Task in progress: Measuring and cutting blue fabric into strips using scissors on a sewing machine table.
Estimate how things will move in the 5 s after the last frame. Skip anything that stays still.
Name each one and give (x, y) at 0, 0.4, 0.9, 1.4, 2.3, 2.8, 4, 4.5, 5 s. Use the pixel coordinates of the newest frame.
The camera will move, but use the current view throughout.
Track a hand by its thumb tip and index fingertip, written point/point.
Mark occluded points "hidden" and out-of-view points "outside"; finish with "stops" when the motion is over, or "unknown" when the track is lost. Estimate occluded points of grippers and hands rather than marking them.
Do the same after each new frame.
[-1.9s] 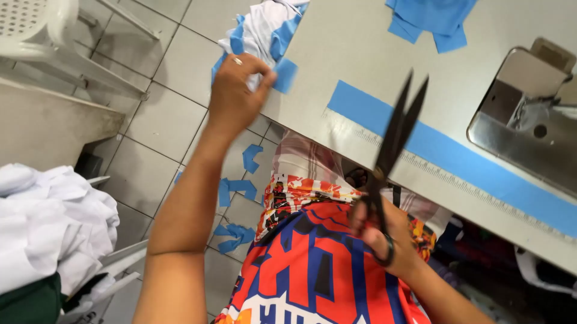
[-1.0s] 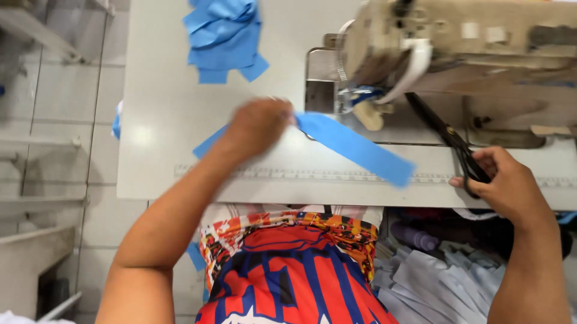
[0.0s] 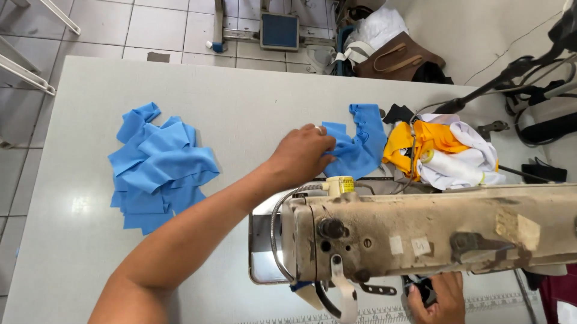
black tailor's scissors: (418, 286) (417, 278) (413, 273) (411, 269) (394, 261) (394, 261) (394, 261) (396, 252) outside
blue fabric strip: (352, 151) (347, 146) (356, 138) (356, 17) outside outside (234, 306) outside outside
left hand: (334, 158)/(328, 155) (345, 134)/(334, 121) (347, 129)/(337, 135) (363, 9)/(348, 30) outside outside outside outside outside
right hand: (418, 286)/(423, 263) (415, 283)/(418, 264) (413, 283)/(415, 262) (415, 283)/(414, 260) outside outside/(76, 322) (399, 290)/(403, 264) (424, 278)/(420, 255) outside

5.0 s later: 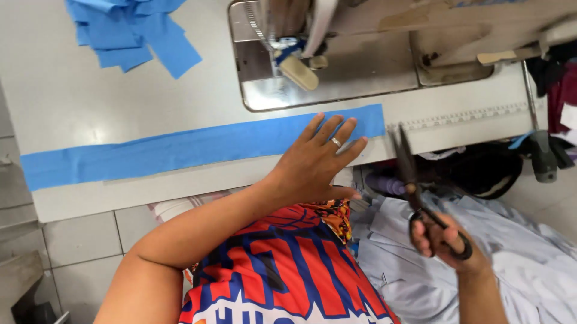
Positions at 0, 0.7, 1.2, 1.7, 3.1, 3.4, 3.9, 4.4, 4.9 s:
black tailor's scissors: (415, 193) (404, 179) (401, 171) (376, 192) (78, 234) (58, 229) (26, 243) (162, 123) (187, 114)
blue fabric strip: (206, 146) (221, 142) (213, 144) (209, 146) (139, 166) (131, 172) (152, 177) (236, 147) (102, 17)
small blue fabric scrap: hidden hidden hidden hidden hidden hidden (43, 167) (69, 162) (62, 164)
left hand: (361, 199)/(363, 141) (374, 187)/(377, 132) (369, 190)/(383, 132) (108, 206)/(56, 168) (124, 209)/(44, 171) (116, 206)/(41, 175) (118, 214)/(39, 177) (95, 175)/(85, 177) (44, 155)/(50, 158)
right hand: (453, 234)/(419, 233) (439, 216)/(398, 221) (419, 199)/(396, 209) (398, 218)/(373, 235) (142, 244)/(143, 260) (100, 245)/(108, 259) (77, 261)/(104, 275) (208, 148)/(216, 142) outside

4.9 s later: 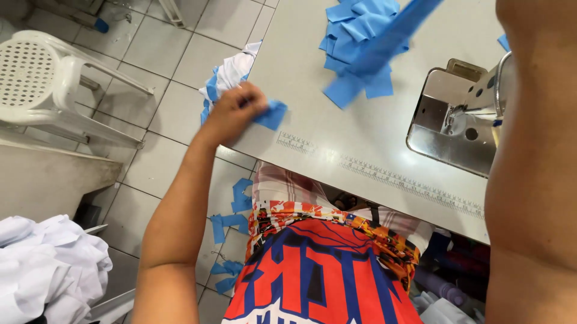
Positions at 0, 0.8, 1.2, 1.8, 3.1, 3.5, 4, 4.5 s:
black tailor's scissors: (381, 126) (411, 130) (533, 177) (554, 192) (271, 164) (266, 160) (287, 169) (537, 231)
blue fabric strip: (388, 43) (366, 63) stops
blue fabric strip: hidden (328, 146) (354, 151) (361, 152) (381, 150) (383, 149) (409, 160) (409, 160)
left hand: (265, 103)/(265, 106) (308, 176)/(291, 136) (320, 181)/(308, 129) (286, 174)/(277, 123) (281, 165)/(271, 119) (285, 165)/(270, 118) (283, 168)/(269, 120) (282, 227)/(262, 204)
right hand: (439, 11)/(471, 4) (409, 168)/(434, 154) (516, 209)/(558, 212) (533, 221)/outside (271, 185)/(259, 204) (261, 182)/(260, 204) (276, 212)/(278, 223) (518, 268)/(536, 266)

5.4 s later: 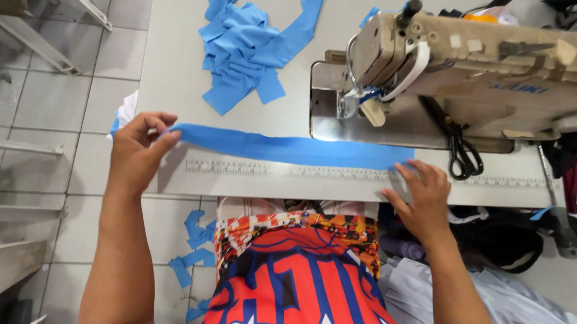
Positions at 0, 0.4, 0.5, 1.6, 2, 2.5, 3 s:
blue fabric strip: (293, 150) (293, 146) (303, 145) (312, 143) (315, 148) (311, 149) (290, 120)
left hand: (180, 136)/(168, 137) (238, 130)/(220, 125) (287, 153)/(271, 134) (311, 134)/(316, 117) (314, 134)/(320, 119) (332, 145)/(332, 128) (336, 156)/(338, 126)
right hand: (384, 189)/(396, 165) (358, 156)/(356, 133) (366, 147)/(357, 130) (356, 134)/(368, 119) (354, 139)/(368, 128) (353, 141)/(371, 127) (370, 108)/(376, 100)

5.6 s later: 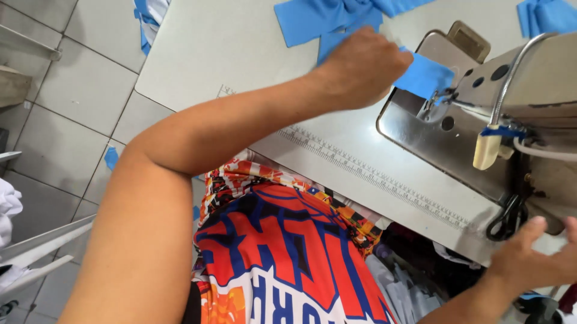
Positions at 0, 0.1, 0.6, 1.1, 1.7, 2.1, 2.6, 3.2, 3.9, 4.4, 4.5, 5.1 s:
blue fabric strip: (334, 14) (334, 14) outside outside outside (463, 163) (391, 213) (336, 109) (386, 141) (396, 153) (395, 147) (382, 143)
blue fabric strip: (410, 72) (426, 73) (453, 84) stops
left hand: (384, 73)/(387, 72) (399, 64)/(407, 76) outside outside outside (472, 229)/(435, 212) (320, 199)/(299, 185) (221, 22)/(211, 35) (404, 209)/(414, 187) (389, 150)/(415, 140) (383, 140)/(409, 127) (370, 136)/(390, 114)

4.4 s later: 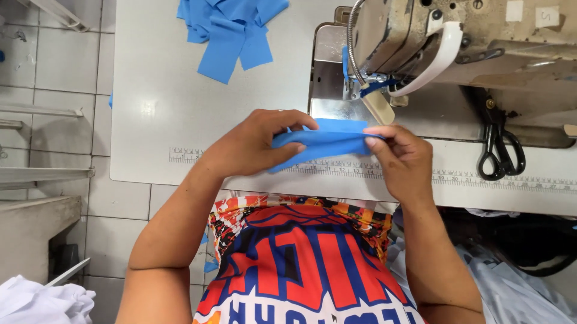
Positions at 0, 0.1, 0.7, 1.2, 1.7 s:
blue fabric strip: (320, 142) (320, 137) (317, 137) (292, 132) (285, 102)
left hand: (298, 145)/(316, 127) (294, 138)/(309, 118) (297, 137)/(305, 112) (338, 187)/(346, 143) (332, 163)/(340, 121)
right hand: (364, 139)/(363, 134) (369, 135)/(373, 129) (355, 134)/(379, 117) (383, 125)/(392, 118) (379, 109)/(354, 95)

